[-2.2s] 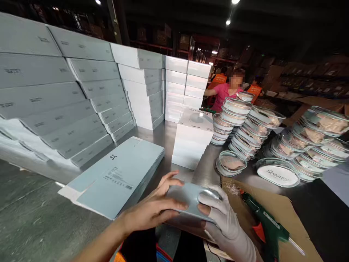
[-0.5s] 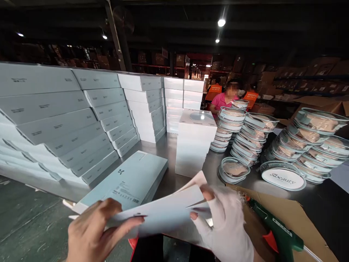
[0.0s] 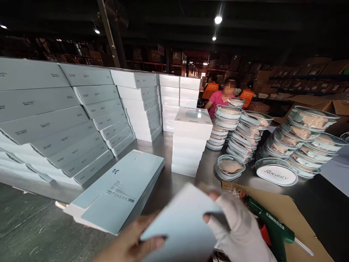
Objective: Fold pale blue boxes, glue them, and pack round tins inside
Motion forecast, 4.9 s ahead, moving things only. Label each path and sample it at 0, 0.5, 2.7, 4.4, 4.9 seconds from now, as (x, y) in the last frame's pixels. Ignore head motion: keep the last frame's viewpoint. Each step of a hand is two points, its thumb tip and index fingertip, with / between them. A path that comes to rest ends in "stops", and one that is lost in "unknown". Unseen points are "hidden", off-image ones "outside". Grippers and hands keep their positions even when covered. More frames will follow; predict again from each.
pale blue box: (183, 226) (194, 200) (182, 242) hidden (160, 213)
green hot glue gun: (271, 226) (271, 226) (261, 234) (262, 224) (262, 224)
left hand: (161, 242)/(171, 213) (165, 196)/(173, 180) (170, 245)/(171, 219) unknown
right hand: (207, 219)/(206, 200) (218, 202)/(227, 176) (251, 245)/(242, 245) (230, 194)/(217, 191) unknown

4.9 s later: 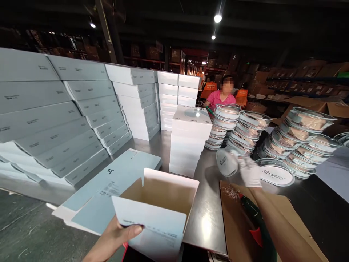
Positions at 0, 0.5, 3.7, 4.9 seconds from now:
pale blue box: (155, 215) (193, 221) (188, 208) (253, 113)
round clear-lidded tin: (226, 174) (224, 185) hidden hidden
left hand: (142, 218)/(148, 209) (180, 231)/(180, 190) (174, 227)/(180, 200) (143, 192)/(146, 185)

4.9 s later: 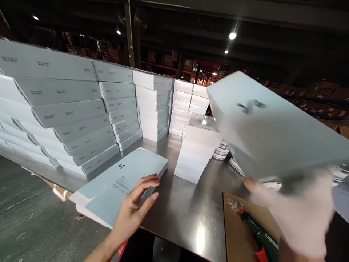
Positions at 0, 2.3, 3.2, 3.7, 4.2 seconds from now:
pale blue box: (267, 131) (209, 116) stops
pale blue box: (120, 182) (201, 212) (186, 254) (185, 242) (183, 247)
green hot glue gun: (262, 237) (262, 237) (289, 249) (267, 255) (245, 261)
left hand: (155, 191)/(158, 184) (177, 197)/(181, 182) outside/(178, 230) outside/(188, 229) (170, 258)/(178, 225)
right hand: (240, 150)/(260, 130) (226, 218)/(236, 193) outside/(266, 251) unknown

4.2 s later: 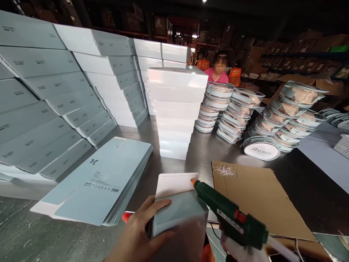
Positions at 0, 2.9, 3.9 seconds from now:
pale blue box: (179, 215) (180, 196) (182, 192)
green hot glue gun: (232, 215) (255, 198) (255, 198)
left hand: (164, 229)/(168, 201) (162, 219)/(173, 174) (155, 190)/(164, 184)

